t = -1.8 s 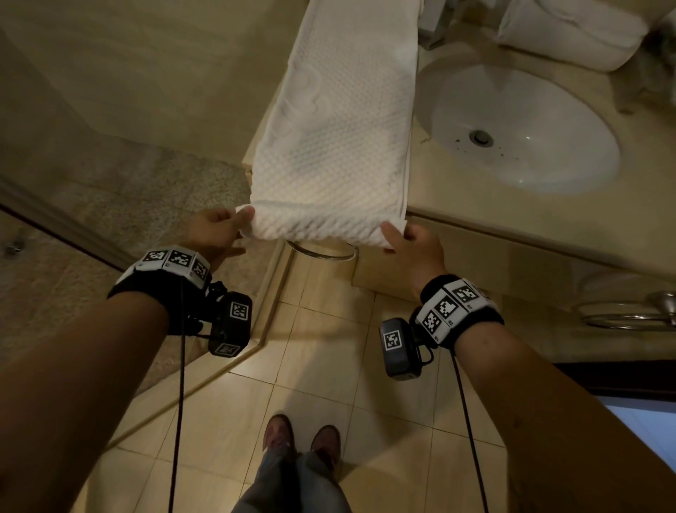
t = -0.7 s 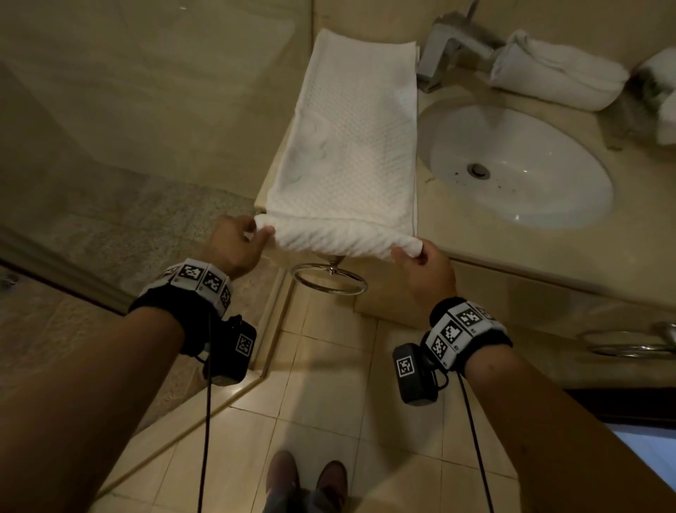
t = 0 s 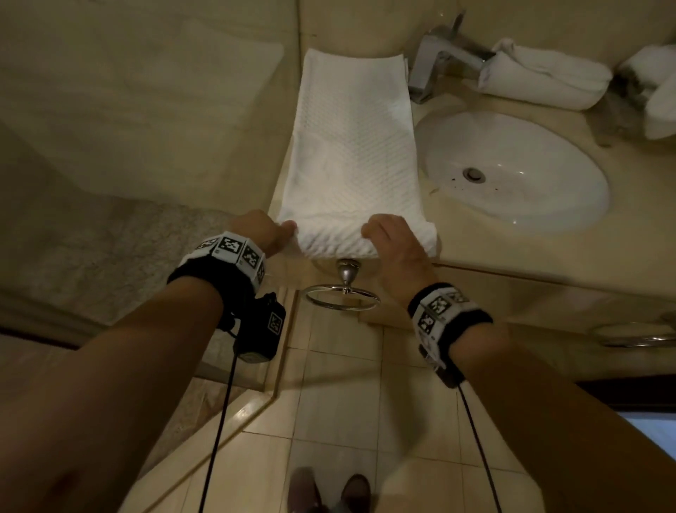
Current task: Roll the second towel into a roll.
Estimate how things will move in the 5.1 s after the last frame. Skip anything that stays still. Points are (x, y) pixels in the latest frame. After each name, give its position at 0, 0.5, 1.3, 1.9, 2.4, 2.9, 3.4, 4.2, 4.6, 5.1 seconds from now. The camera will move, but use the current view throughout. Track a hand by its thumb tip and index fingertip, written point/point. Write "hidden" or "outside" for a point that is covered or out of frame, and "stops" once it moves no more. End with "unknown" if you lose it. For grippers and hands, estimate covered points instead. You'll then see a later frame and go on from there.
white textured hand towel: (354, 164) (356, 156) (361, 136) (360, 133) (356, 121) (356, 113) (357, 104) (355, 102) (354, 103) (353, 108)
left hand: (293, 224)/(261, 242) (299, 194)/(272, 196) (349, 207)/(342, 181) (350, 189)/(348, 178) (358, 185)/(354, 161) (357, 187)/(353, 151) (360, 146)/(353, 155) (361, 135)/(357, 139) (355, 159)/(351, 135) (357, 175)/(353, 147)
right hand: (384, 253)/(367, 232) (370, 234)/(364, 209) (361, 211)/(360, 180) (368, 206)/(359, 168) (373, 197)/(366, 157) (359, 164)/(359, 156) (365, 178)/(359, 138) (373, 173)/(358, 135) (354, 152)/(357, 141) (360, 159)/(365, 153)

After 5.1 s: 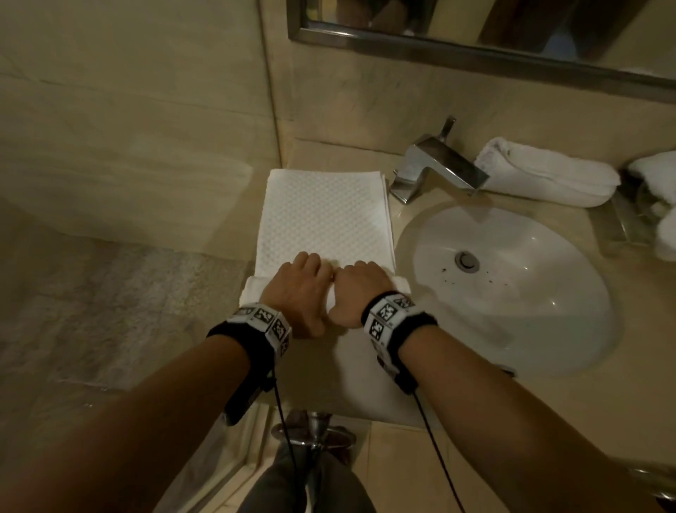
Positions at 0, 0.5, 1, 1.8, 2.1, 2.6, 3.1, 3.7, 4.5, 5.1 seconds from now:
white textured hand towel: (325, 241) (328, 249) (329, 252) (331, 263) (330, 264) (330, 264) (327, 273) (329, 274) (335, 258) (338, 243)
left hand: (328, 322)/(325, 283) (318, 322)/(326, 292) (331, 321)/(329, 266) (323, 319)/(330, 273) (331, 317)/(331, 270) (330, 313)/(332, 264) (332, 303)/(327, 270) (336, 302)/(327, 260) (330, 289)/(336, 243) (325, 266)/(333, 214)
right hand: (332, 305)/(338, 292) (343, 339)/(334, 276) (330, 310)/(337, 276) (337, 316)/(338, 274) (329, 310)/(333, 266) (338, 323)/(335, 266) (334, 302)/(340, 278) (327, 298)/(335, 258) (334, 281)/(338, 243) (350, 246)/(347, 212)

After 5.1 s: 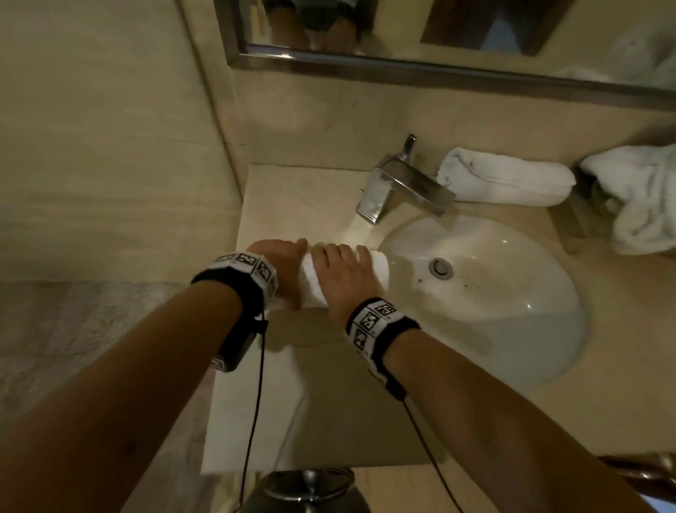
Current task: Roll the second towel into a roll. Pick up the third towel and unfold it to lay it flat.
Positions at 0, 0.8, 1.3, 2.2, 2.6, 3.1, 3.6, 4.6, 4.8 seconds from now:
white textured hand towel: (311, 278) (303, 260) (359, 278) (675, 301) outside outside stops
white waffle-weave hand towel: (639, 193) (639, 193) (639, 193) (639, 193) (639, 193) (639, 193) (636, 176) (610, 174) (511, 246)
left hand: (300, 308)/(302, 246) (302, 290)/(300, 236) (337, 304)/(351, 255) (658, 326)/(661, 276) outside outside outside/(650, 140) outside/(658, 200) (565, 381)/(559, 345)
right hand: (325, 283)/(316, 247) (324, 286)/(315, 232) (372, 312)/(373, 257) outside/(671, 278) outside/(669, 275) outside outside outside (649, 386)/outside

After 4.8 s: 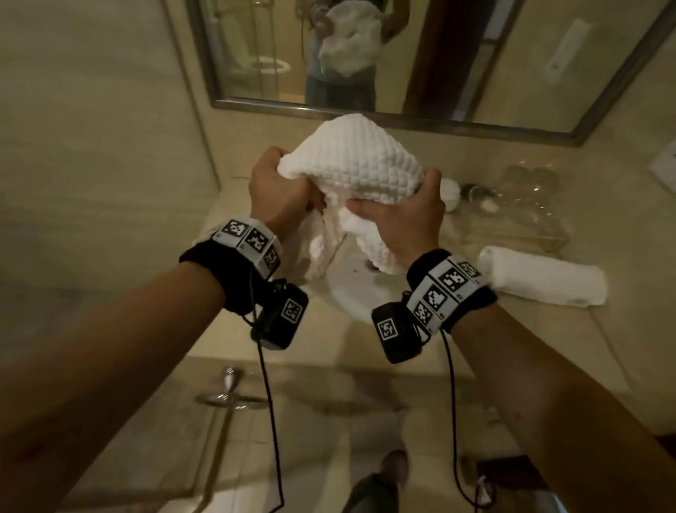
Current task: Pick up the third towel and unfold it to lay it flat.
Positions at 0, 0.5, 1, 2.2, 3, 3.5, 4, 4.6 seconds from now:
white waffle-weave hand towel: (349, 185) (216, 322) (222, 327) (151, 416) (196, 437) (163, 401) (176, 403) (201, 420)
left hand: (316, 205)/(300, 176) (152, 353)/(149, 333) (168, 321)/(168, 332) (101, 353)/(74, 370) (119, 417)/(124, 398) (17, 376)/(23, 357) (91, 369)/(90, 340) (52, 362)/(62, 348)
right hand: (348, 200)/(403, 179) (222, 326)/(234, 324) (224, 347)/(220, 345) (126, 412)/(122, 390) (106, 403)/(133, 366) (161, 468)/(165, 432) (72, 338)/(116, 305) (223, 371)/(244, 373)

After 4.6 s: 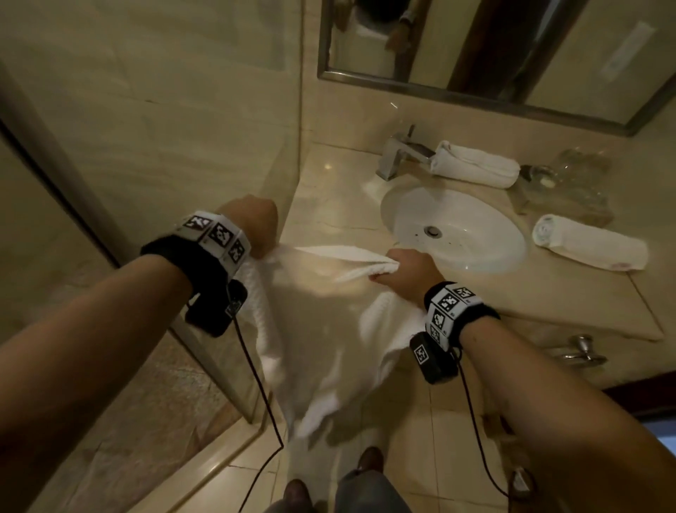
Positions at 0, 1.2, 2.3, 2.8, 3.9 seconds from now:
white waffle-weave hand towel: (327, 323) (333, 246) (345, 235) (340, 217) (339, 211)
left hand: (268, 246)/(268, 239) (272, 143)/(273, 131) (291, 155)/(285, 155) (300, 153)/(296, 154) (308, 156)/(305, 155)
right hand: (370, 273)/(386, 276) (438, 189)/(436, 197) (388, 171)/(387, 176) (381, 163)/(381, 170) (373, 163)/(371, 167)

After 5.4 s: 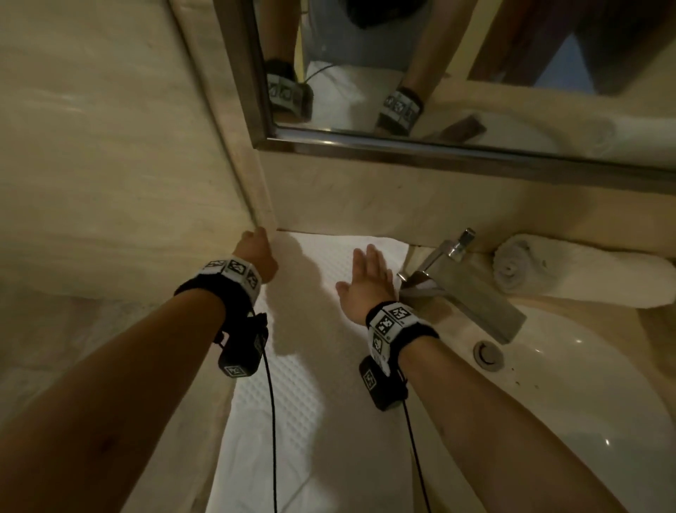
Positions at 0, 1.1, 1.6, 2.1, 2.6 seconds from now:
white waffle-weave hand towel: (322, 381) (308, 374) (305, 388) (300, 392) (300, 403)
left hand: (269, 259)/(262, 232) (271, 295)/(262, 282) (262, 276)/(246, 262) (279, 268)/(261, 243) (270, 255)/(277, 248)
right hand: (342, 282)/(360, 251) (298, 269)/(291, 237) (289, 268)/(284, 235) (285, 260)/(282, 230) (285, 259)/(291, 233)

